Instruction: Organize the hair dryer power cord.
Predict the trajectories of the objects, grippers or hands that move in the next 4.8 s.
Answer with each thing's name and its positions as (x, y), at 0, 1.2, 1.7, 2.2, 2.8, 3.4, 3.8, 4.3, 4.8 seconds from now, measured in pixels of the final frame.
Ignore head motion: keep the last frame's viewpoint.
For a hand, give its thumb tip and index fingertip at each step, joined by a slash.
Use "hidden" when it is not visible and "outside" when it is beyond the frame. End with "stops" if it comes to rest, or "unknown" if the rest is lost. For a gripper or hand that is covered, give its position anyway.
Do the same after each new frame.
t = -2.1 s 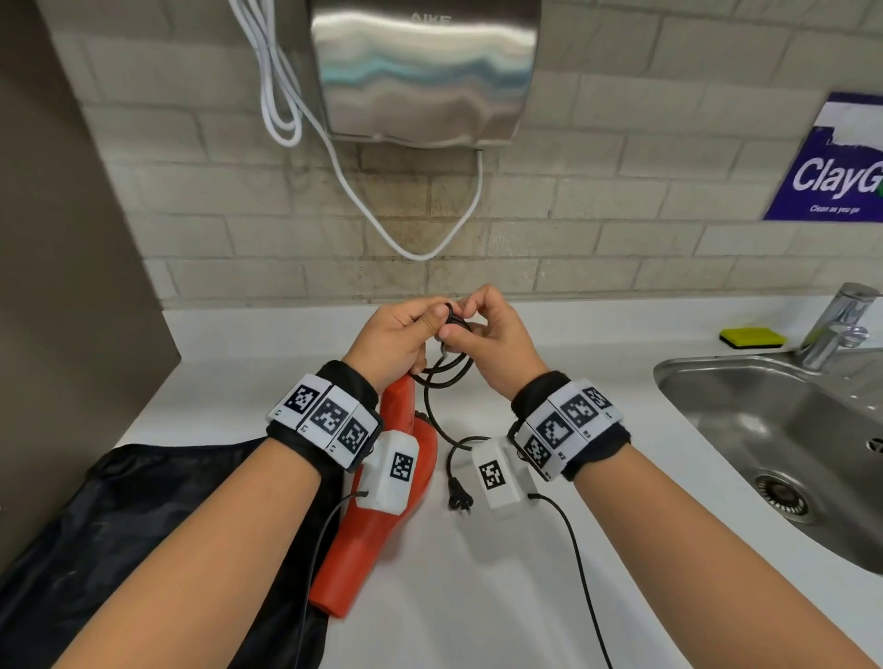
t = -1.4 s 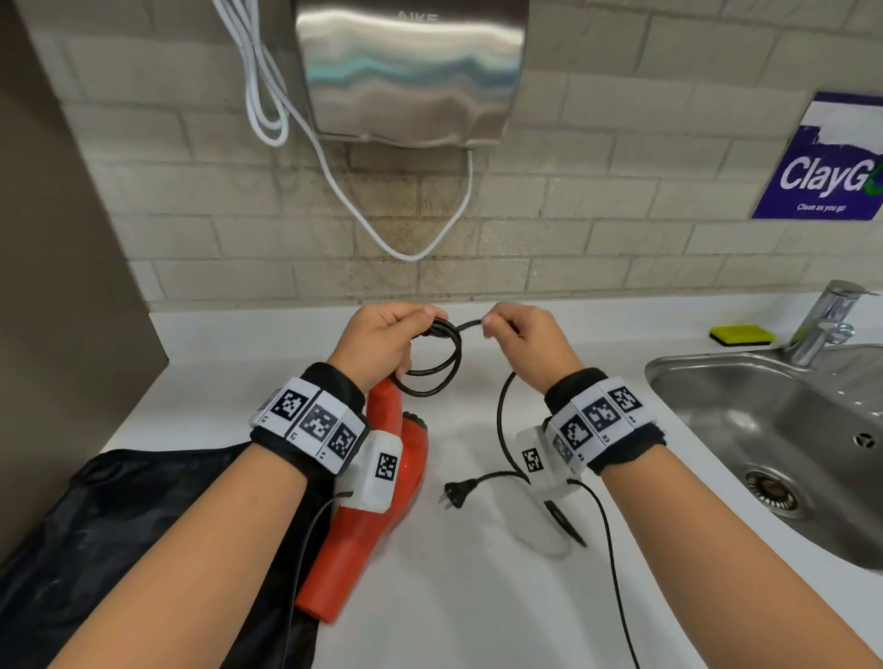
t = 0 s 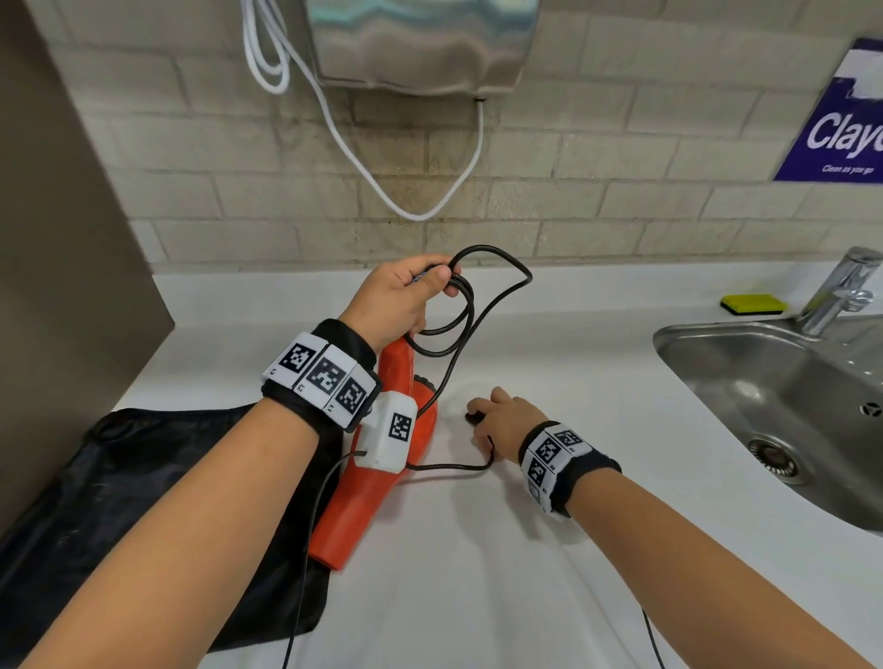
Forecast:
black power cord: (461, 317) (486, 294) (480, 297) (478, 311) (460, 320) (469, 319) (466, 312) (479, 322) (459, 318)
left hand: (441, 268)/(457, 268) (453, 273)/(468, 257) (443, 259)/(456, 267) (449, 261)/(470, 267) (436, 256)/(456, 273) (444, 257)/(471, 267) (443, 257)/(464, 267) (471, 277)/(492, 275) (435, 254)/(456, 269)
right hand: (486, 446)/(479, 439) (457, 310)/(473, 292) (467, 332)/(461, 340) (471, 354)/(454, 324) (529, 386)/(520, 391) (536, 411)/(535, 420) (483, 331)/(480, 306) (460, 308)/(466, 286) (485, 345)/(475, 363)

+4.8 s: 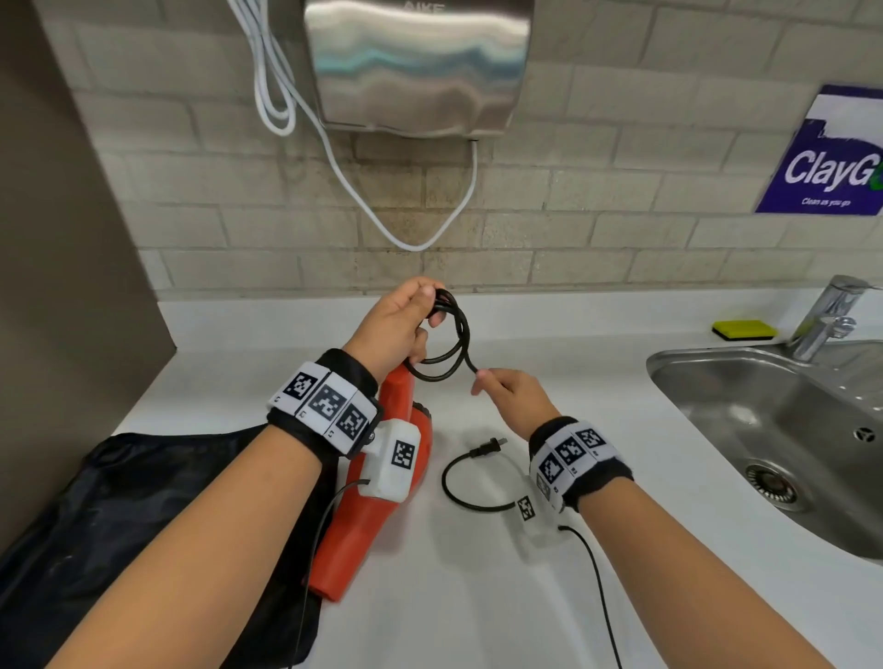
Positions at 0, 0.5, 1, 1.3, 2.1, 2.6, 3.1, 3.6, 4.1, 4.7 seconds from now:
black power cord: (453, 345) (456, 353) (456, 366) (452, 351) (463, 349) (462, 341) (466, 343) (472, 335) (486, 334) (451, 335)
left hand: (429, 284)/(449, 299) (446, 293)/(460, 309) (456, 293)/(467, 317) (430, 290)/(448, 306) (454, 310)/(472, 313) (441, 302)/(459, 307) (448, 304)/(467, 309) (447, 297)/(461, 303) (470, 308)/(492, 316) (427, 285)/(452, 292)
right hand: (479, 371)/(469, 389) (464, 307)/(469, 318) (434, 329)/(448, 329) (469, 332)/(453, 352) (530, 464)/(527, 443) (547, 464)/(555, 459) (545, 463)/(551, 464) (490, 347)/(523, 332) (471, 334)/(474, 306) (519, 425)/(516, 415)

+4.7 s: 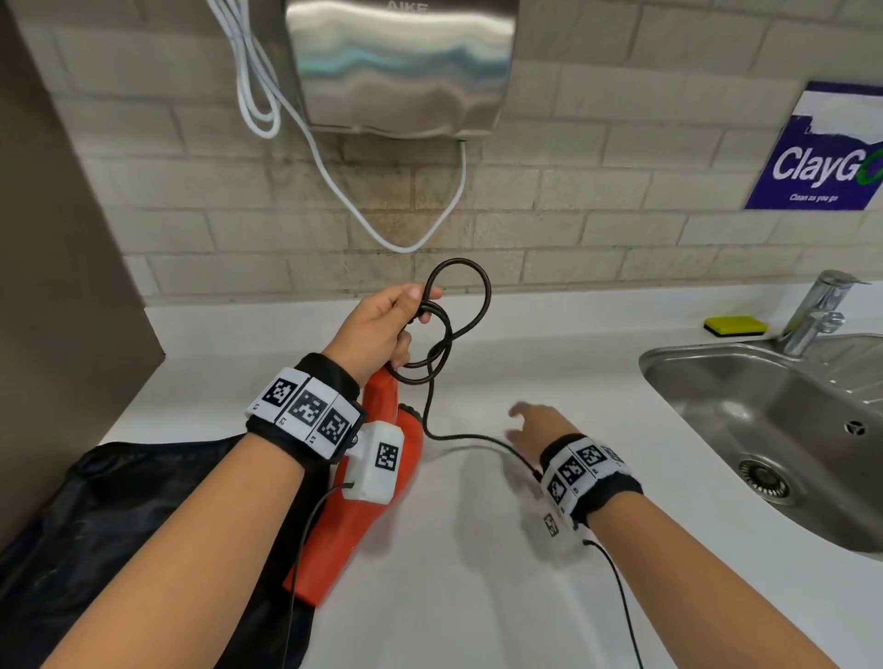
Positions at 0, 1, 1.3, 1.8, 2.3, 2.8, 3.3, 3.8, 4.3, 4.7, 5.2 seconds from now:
black power cord: (440, 338) (454, 358) (446, 363) (445, 370) (458, 359) (467, 357) (462, 334) (488, 354) (450, 344) (452, 343) (452, 363)
left hand: (415, 287)/(441, 294) (448, 296)/(466, 324) (448, 295)/(463, 323) (465, 317)/(460, 334) (452, 324)/(477, 313) (460, 320)/(473, 328) (448, 306)/(464, 313) (475, 326)/(496, 330) (428, 294)/(455, 286) (436, 296)/(456, 307) (457, 302)/(468, 318)
right hand: (512, 427)/(509, 416) (479, 309)/(472, 322) (459, 345)/(485, 330) (432, 342)/(444, 345) (491, 292)/(481, 301) (526, 456)/(548, 449) (507, 380)/(517, 373) (476, 346)/(491, 332) (532, 463)/(540, 472) (498, 286)/(472, 291) (444, 336)/(450, 311)

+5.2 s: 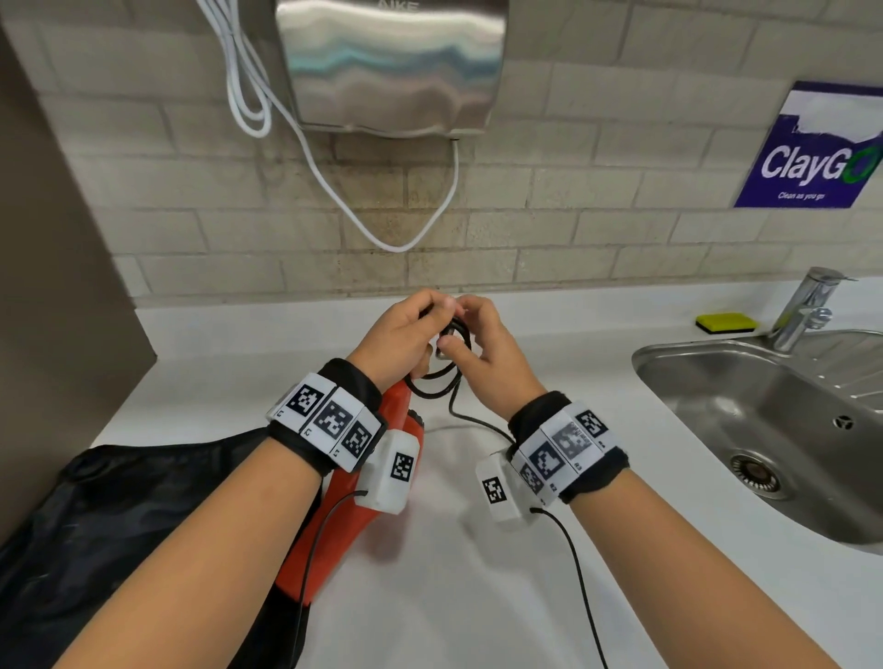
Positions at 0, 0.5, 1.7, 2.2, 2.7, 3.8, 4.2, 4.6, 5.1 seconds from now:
black power cord: (446, 361) (437, 353) (446, 334) (447, 328) (474, 345) (445, 360) (447, 369) (435, 357) (451, 357)
left hand: (450, 300)/(461, 317) (436, 304)/(439, 315) (430, 306)/(443, 312) (429, 298)/(434, 317) (458, 326)/(483, 322) (438, 299)/(454, 319) (443, 305)/(460, 322) (432, 306)/(439, 320) (448, 339)/(474, 332)
right hand: (437, 335)/(443, 309) (468, 322)/(468, 346) (510, 421)/(507, 426) (452, 334)/(468, 333) (461, 340)/(469, 313) (451, 306)/(469, 318) (436, 332)/(431, 342) (463, 343)/(471, 377) (492, 278)/(495, 301)

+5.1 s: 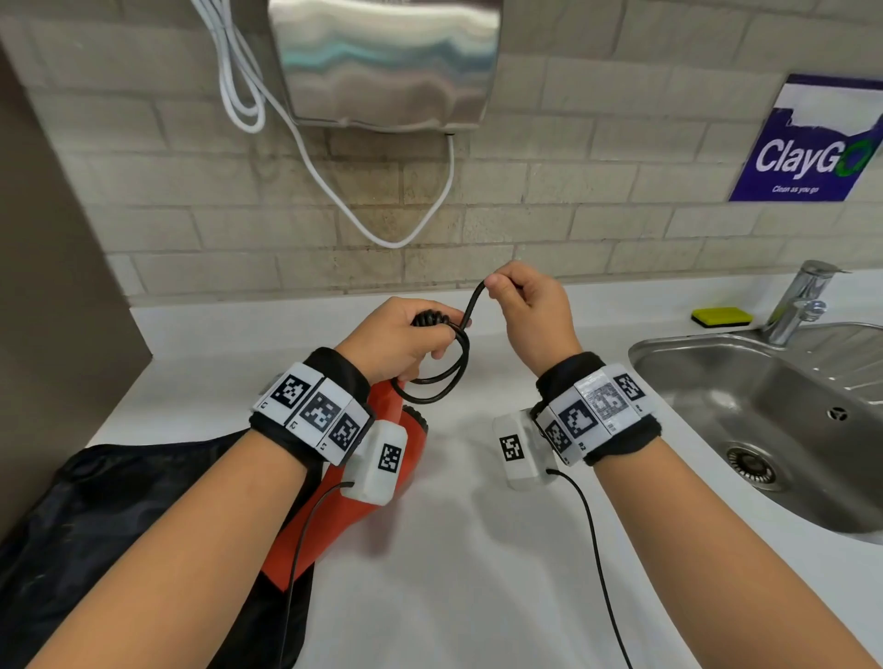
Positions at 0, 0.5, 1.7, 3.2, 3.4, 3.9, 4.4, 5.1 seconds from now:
black power cord: (448, 352) (448, 340) (448, 324) (433, 357) (428, 363) (426, 346) (452, 353) (440, 333)
left hand: (445, 334)/(471, 327) (447, 315)/(457, 314) (439, 287)/(447, 307) (432, 286)/(442, 315) (440, 298)/(443, 317) (435, 299)/(435, 314) (461, 330)/(472, 331) (430, 297)/(443, 295)
right hand: (489, 272)/(492, 295) (494, 309)/(492, 321) (467, 324)/(486, 318) (427, 311)/(447, 313) (427, 318)/(424, 316) (467, 319)/(459, 332) (480, 289)/(466, 296) (495, 440)/(473, 431)

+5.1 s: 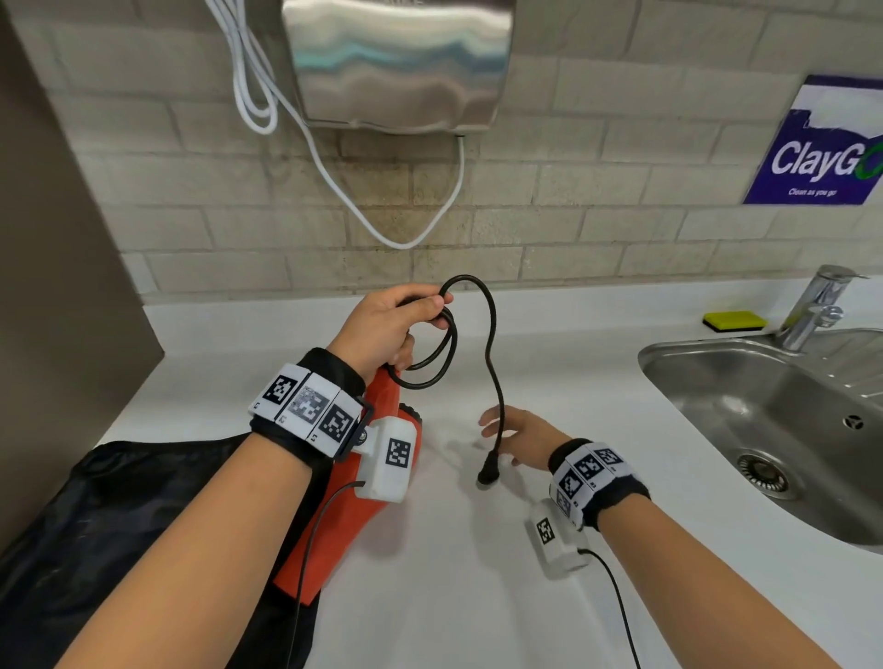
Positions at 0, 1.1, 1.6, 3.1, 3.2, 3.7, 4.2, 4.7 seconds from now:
red hair dryer: (350, 505) (355, 499) (350, 510) (362, 524) (362, 525) (364, 524) stops
black power cord: (448, 335) (479, 346) (467, 329) (426, 342) (426, 342) (418, 338) (429, 341) (440, 347)
left hand: (439, 299)/(451, 298) (472, 319)/(481, 323) (458, 315)/(472, 303) (419, 298)/(434, 282) (424, 298)/(441, 286) (416, 288)/(435, 285) (419, 293)/(425, 297) (448, 323)/(461, 312)
right hand: (501, 443)/(480, 434) (463, 335)/(471, 314) (456, 316)/(440, 305) (449, 299)/(428, 325) (452, 294)/(426, 326) (441, 286)/(433, 319) (453, 302)/(452, 346) (469, 261)/(463, 277)

